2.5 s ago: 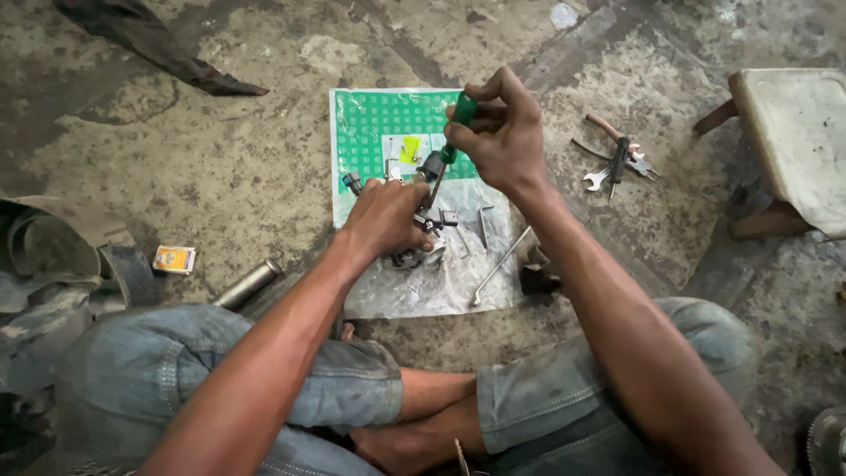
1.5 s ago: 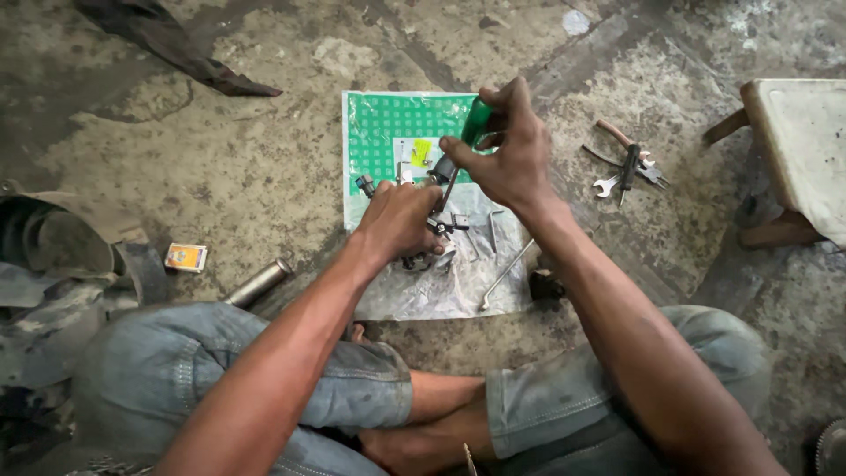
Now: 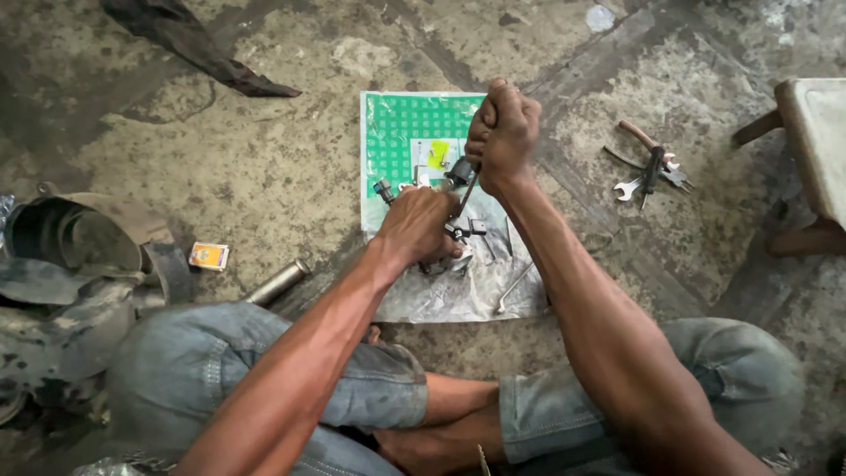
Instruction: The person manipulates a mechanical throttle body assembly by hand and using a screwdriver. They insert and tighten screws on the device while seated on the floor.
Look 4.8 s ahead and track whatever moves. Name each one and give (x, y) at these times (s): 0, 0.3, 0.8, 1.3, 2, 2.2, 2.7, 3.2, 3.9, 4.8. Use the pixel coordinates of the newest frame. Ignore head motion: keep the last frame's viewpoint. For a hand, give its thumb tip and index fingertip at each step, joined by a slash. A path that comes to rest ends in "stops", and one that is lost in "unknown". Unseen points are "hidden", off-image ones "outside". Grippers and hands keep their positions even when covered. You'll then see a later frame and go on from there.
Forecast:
green-handled screwdriver: (478, 169) (473, 177) (473, 175) (471, 179) (504, 163) (520, 177) (505, 183) (484, 181) stops
right hand: (501, 79)/(497, 120) (512, 79)/(495, 119) (488, 97)/(506, 129) (481, 98)/(500, 128) (550, 72)/(549, 113) (567, 93)/(564, 133) (545, 102)/(543, 140) (515, 101)/(493, 120) (472, 144)/(507, 142) (478, 150)/(511, 143)

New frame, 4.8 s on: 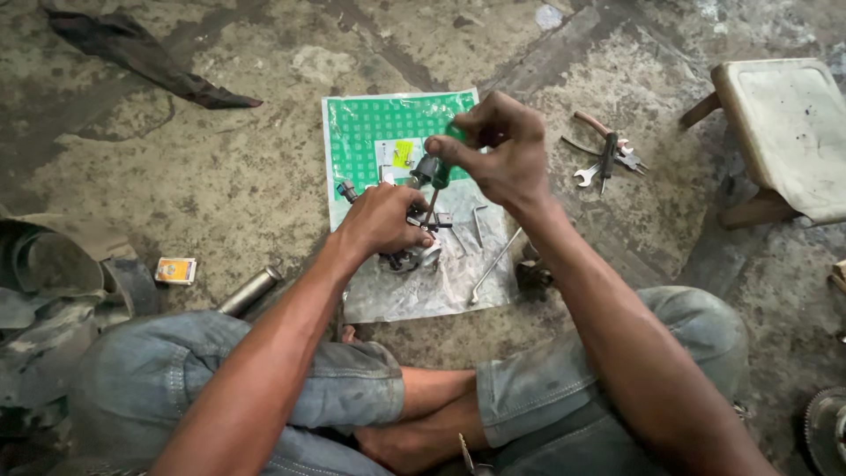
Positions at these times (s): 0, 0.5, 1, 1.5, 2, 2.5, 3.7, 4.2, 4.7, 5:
right hand: (436, 144)/(467, 135) (439, 139)/(464, 128) (447, 128)/(464, 124) (449, 139)/(473, 130) (446, 138)/(478, 139) (440, 138)/(473, 135) (444, 139)/(467, 125) (449, 134)/(473, 132) stops

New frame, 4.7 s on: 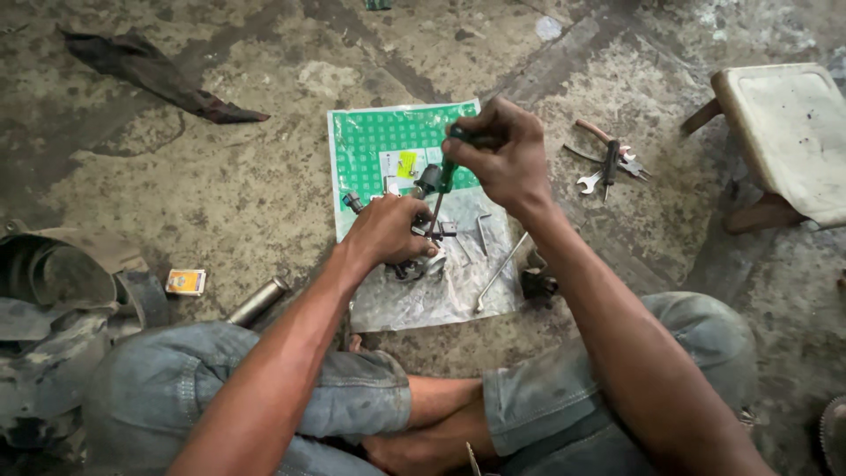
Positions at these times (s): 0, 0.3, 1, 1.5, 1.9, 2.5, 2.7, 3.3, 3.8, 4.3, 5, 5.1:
green-handled screwdriver: (447, 181) (446, 178) (448, 180) (449, 184) (451, 185) (445, 191) (452, 188) (448, 176) (429, 159) (435, 171) stops
right hand: (446, 140)/(461, 132) (449, 141)/(465, 131) (449, 137)/(477, 140) (461, 117)/(464, 125) (473, 114)/(470, 142) (451, 121)/(465, 150) (471, 123)/(481, 151) (459, 131)/(474, 149) (436, 108)/(435, 138) (457, 114)/(463, 145) stops

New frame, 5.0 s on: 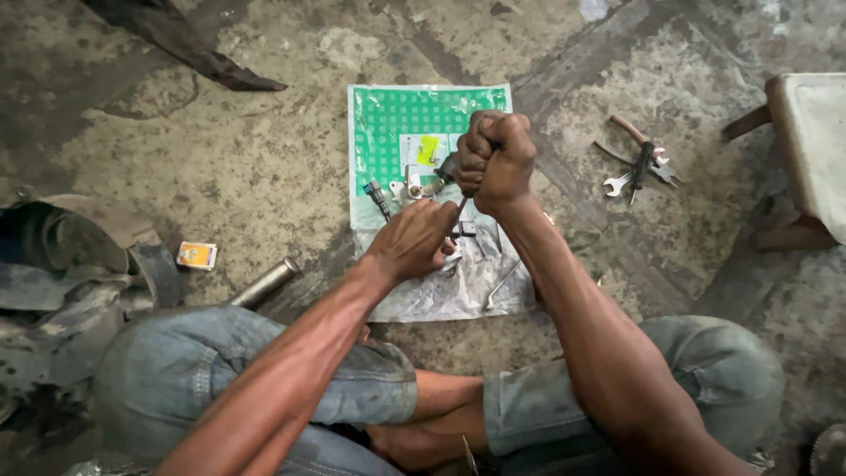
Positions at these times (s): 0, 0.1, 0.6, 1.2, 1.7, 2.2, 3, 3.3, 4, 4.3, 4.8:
green-handled screwdriver: (468, 196) (468, 197) (467, 204) (527, 178) (498, 236) (494, 264) stops
metal throttle body assembly: (427, 231) (426, 231) (429, 232) (414, 231) (437, 220) (437, 224) (419, 211) (374, 172) (416, 212) (431, 221) (435, 230)
black cylindrical valve part: (447, 171) (447, 171) (447, 171) (447, 171) (447, 171) (487, 170) stops
left hand: (446, 242)/(444, 221) (448, 244)/(443, 220) (448, 242)/(444, 220) (432, 250)/(443, 211) (422, 245)/(446, 231) (424, 263)/(436, 189) (421, 224)/(412, 178) (383, 184)/(362, 148) (428, 218)/(413, 188) (437, 246)/(435, 213) (441, 254)/(441, 209)
right hand: (489, 121)/(494, 151) (490, 120)/(495, 150) (497, 119)/(497, 151) (558, 93)/(554, 115) (524, 193)/(527, 197) (473, 228)/(481, 177) (497, 184)/(515, 199) (480, 208)/(479, 195) (466, 182)/(468, 172) (480, 221)/(477, 221) (454, 224)/(453, 221)

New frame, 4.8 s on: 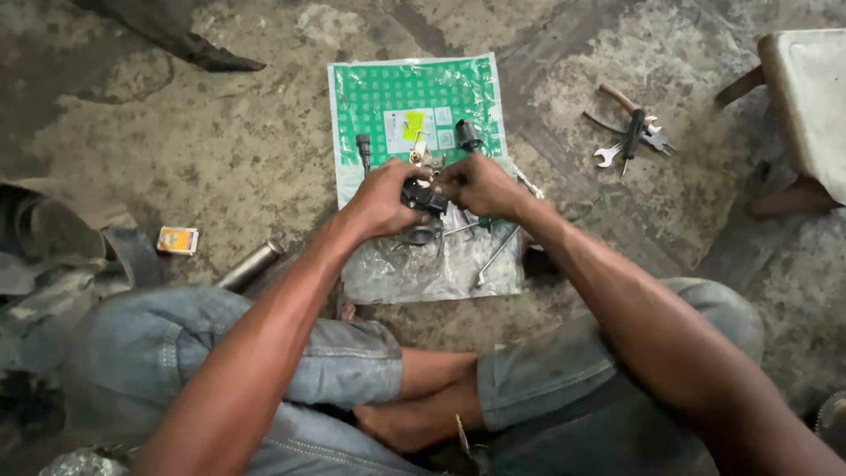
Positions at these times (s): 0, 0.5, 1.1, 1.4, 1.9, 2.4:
right hand: (440, 192)/(440, 190) (451, 203)/(441, 192) (455, 205)/(445, 195) (450, 208)/(444, 184) stops

